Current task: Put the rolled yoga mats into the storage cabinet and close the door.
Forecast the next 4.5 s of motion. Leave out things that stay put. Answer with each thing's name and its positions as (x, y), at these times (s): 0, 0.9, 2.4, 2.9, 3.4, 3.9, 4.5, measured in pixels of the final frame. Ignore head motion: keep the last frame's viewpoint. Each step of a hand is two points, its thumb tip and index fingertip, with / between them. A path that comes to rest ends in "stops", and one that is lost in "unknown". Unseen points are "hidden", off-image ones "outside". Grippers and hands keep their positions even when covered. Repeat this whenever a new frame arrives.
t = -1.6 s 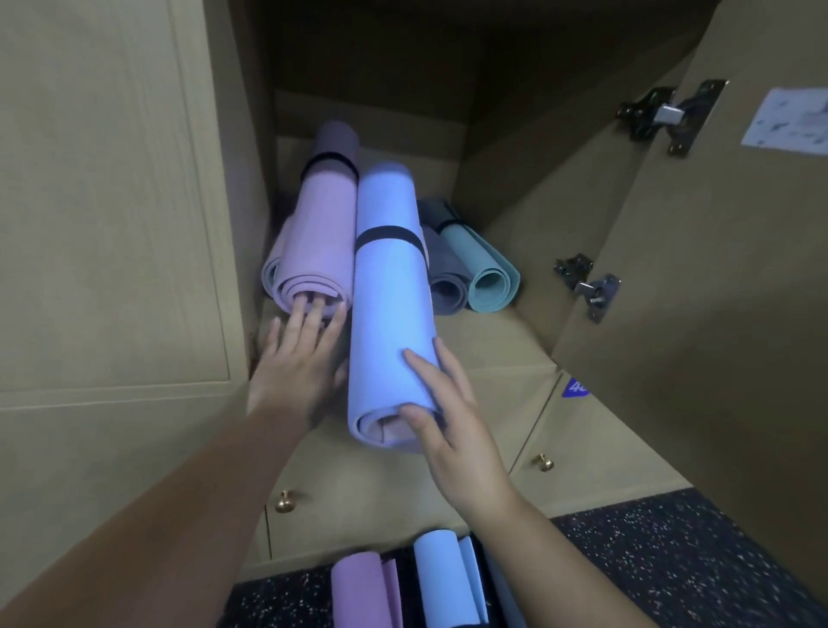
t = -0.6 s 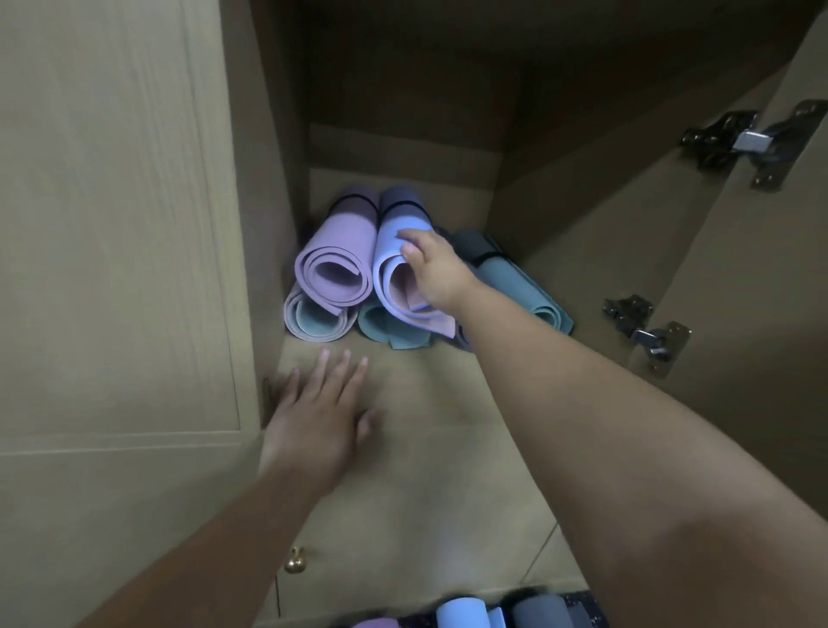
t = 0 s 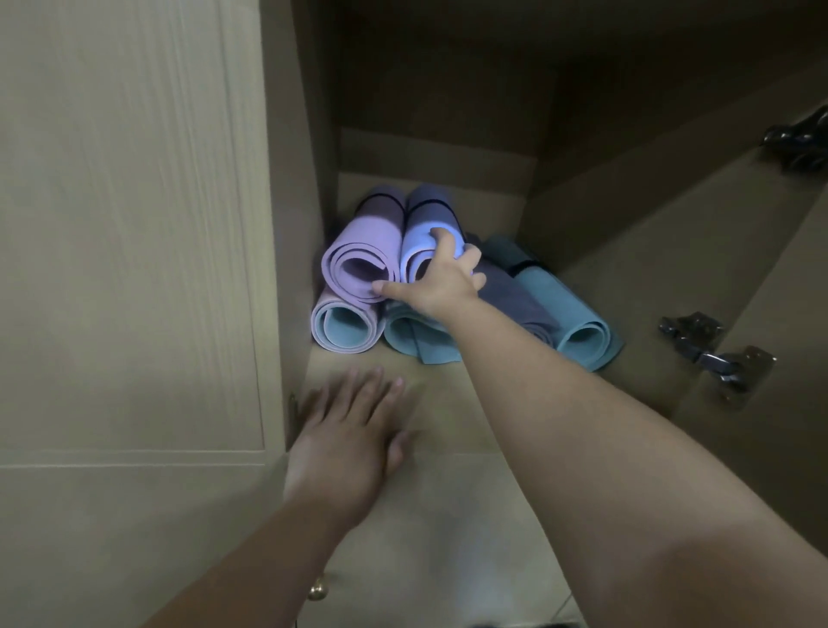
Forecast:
blue rolled mat with pink lining: (428, 233) (410, 227) hidden hidden hidden hidden (423, 242)
bright purple rolled yoga mat: outside outside outside outside outside outside (489, 376)
sky blue rolled yoga mat: outside outside outside outside outside outside (614, 608)
left hand: (394, 432)/(385, 397) (392, 442)/(387, 411) outside outside outside outside (471, 480)/(419, 401)
right hand: (372, 280)/(433, 227) (370, 279)/(428, 210) outside outside outside outside outside/(641, 603)

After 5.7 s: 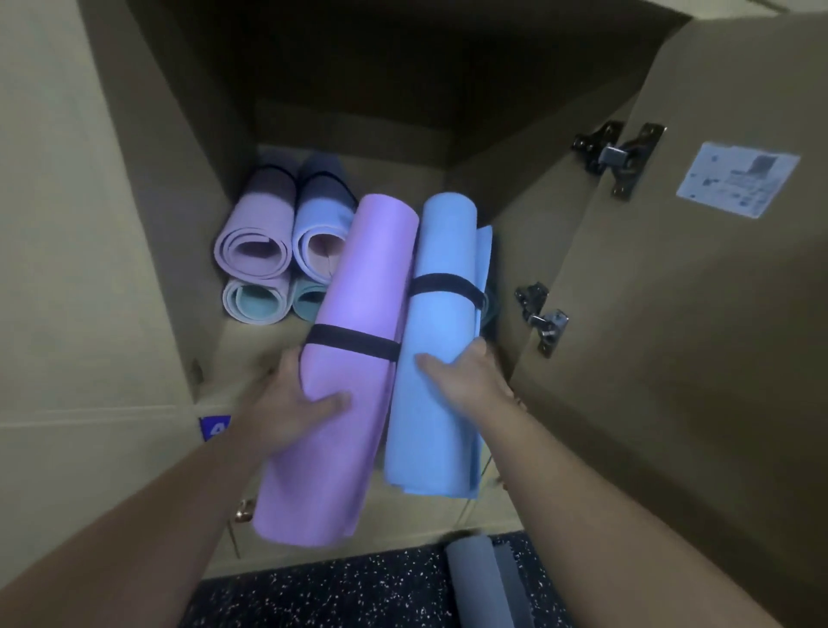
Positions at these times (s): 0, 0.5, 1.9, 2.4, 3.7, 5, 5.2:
bright purple rolled yoga mat: (347, 363) (358, 367) (405, 293) (413, 271) (395, 224) (400, 233) (400, 233)
sky blue rolled yoga mat: (441, 339) (426, 351) (450, 322) (458, 300) (447, 246) (438, 239) (438, 239)
left hand: (354, 396)/(310, 349) (373, 397)/(320, 347) (413, 406)/(415, 337) (447, 311)/(423, 290) (380, 291)/(421, 252) (484, 502)/(486, 445) (499, 534)/(496, 467)
right hand: (430, 354)/(470, 347) (419, 354)/(453, 354) (430, 423)/(455, 340) (466, 361)/(485, 320) (450, 275)/(483, 250) (495, 519)/(514, 493) (499, 576)/(525, 552)

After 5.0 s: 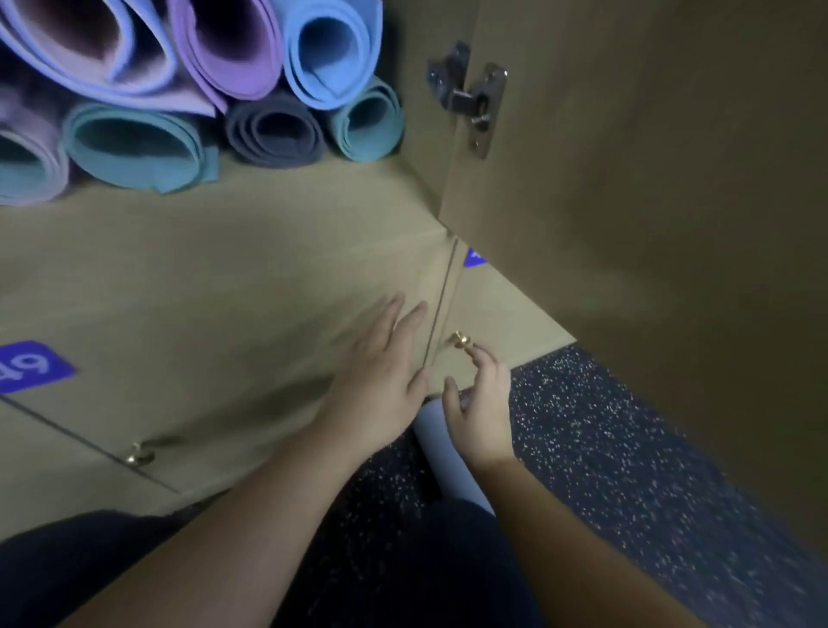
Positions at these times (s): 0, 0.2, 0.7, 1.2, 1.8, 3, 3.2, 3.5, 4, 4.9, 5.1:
gray rolled yoga mat: (446, 460) (446, 460) (449, 445) (442, 445) (440, 425) (371, 271) (369, 260) (378, 257) (369, 194) outside outside
left hand: (428, 366)/(421, 300) (452, 395)/(438, 323) (434, 439)/(418, 366) (407, 428)/(404, 384) (402, 416)/(394, 339) (358, 268)/(293, 157) (367, 272)/(293, 152) (336, 199)/(267, 71) (345, 272)/(285, 134) outside outside
right hand: (448, 379)/(465, 348) (463, 430)/(486, 401) (437, 496)/(464, 440) (438, 487)/(465, 429) (426, 470)/(462, 407) (375, 359)/(431, 276) (362, 347)/(424, 257) (354, 276)/(420, 173) (325, 161)/(406, 28) (61, 155)/outside outside

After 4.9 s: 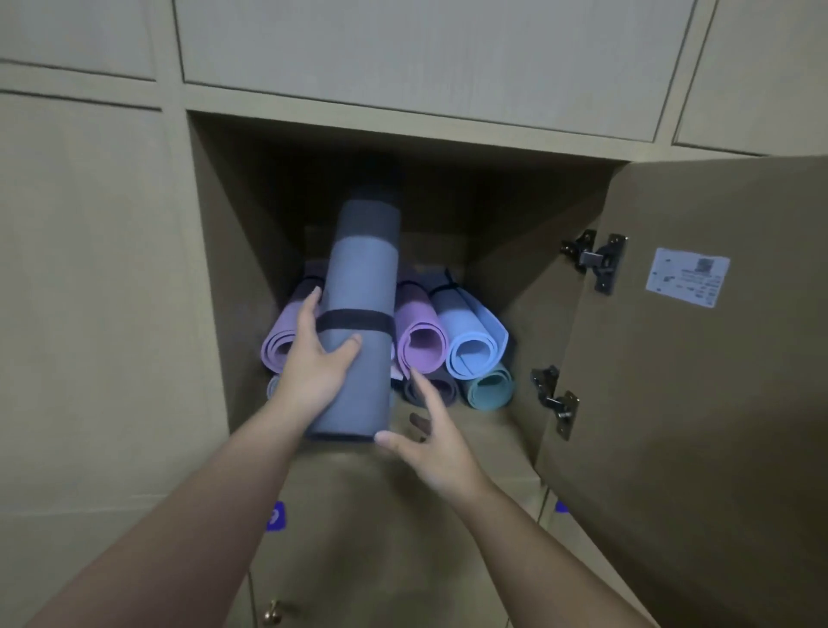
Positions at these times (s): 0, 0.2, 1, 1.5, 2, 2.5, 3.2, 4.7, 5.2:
gray rolled yoga mat: (358, 311) (333, 311) (318, 295) (306, 281) (307, 280) (307, 280) (307, 280) (307, 280) hidden
wooden cabinet door number 32: (699, 388) (699, 388) (699, 388) (699, 388) (699, 388) (699, 388) (699, 388) hidden (417, 359)
left hand: (357, 332)/(318, 283) (334, 322)/(308, 290) (330, 380)/(324, 304) (326, 325)/(312, 269) (341, 368)/(313, 323) (356, 348)/(329, 307) (819, 328)/outside unknown
right hand: (368, 434)/(406, 366) (337, 423)/(370, 354) (373, 374)/(371, 347) (415, 446)/(425, 424) (415, 448)/(420, 424) (414, 447)/(421, 423) (706, 476)/(745, 404) unknown

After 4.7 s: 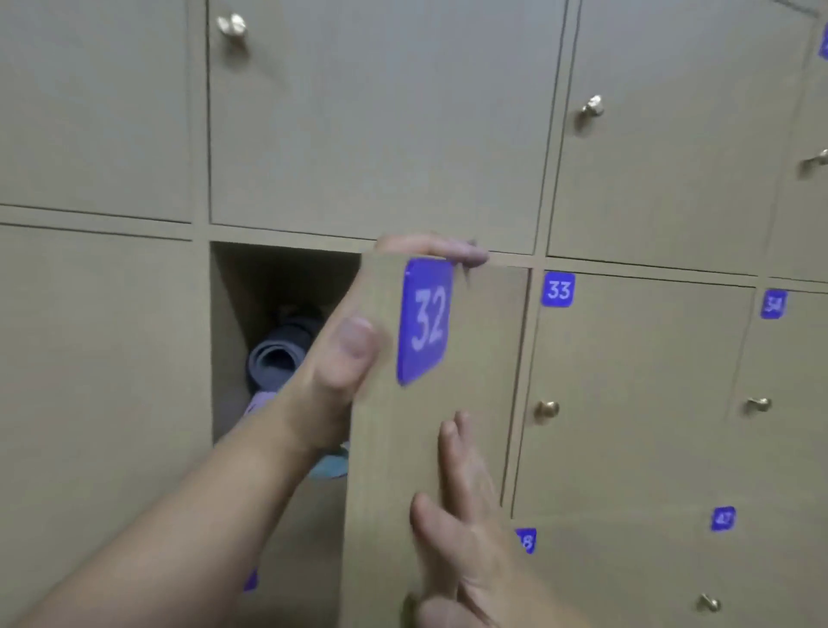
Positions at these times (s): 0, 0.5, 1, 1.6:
wooden cabinet door number 32: hidden (370, 410) (370, 378) (353, 340)

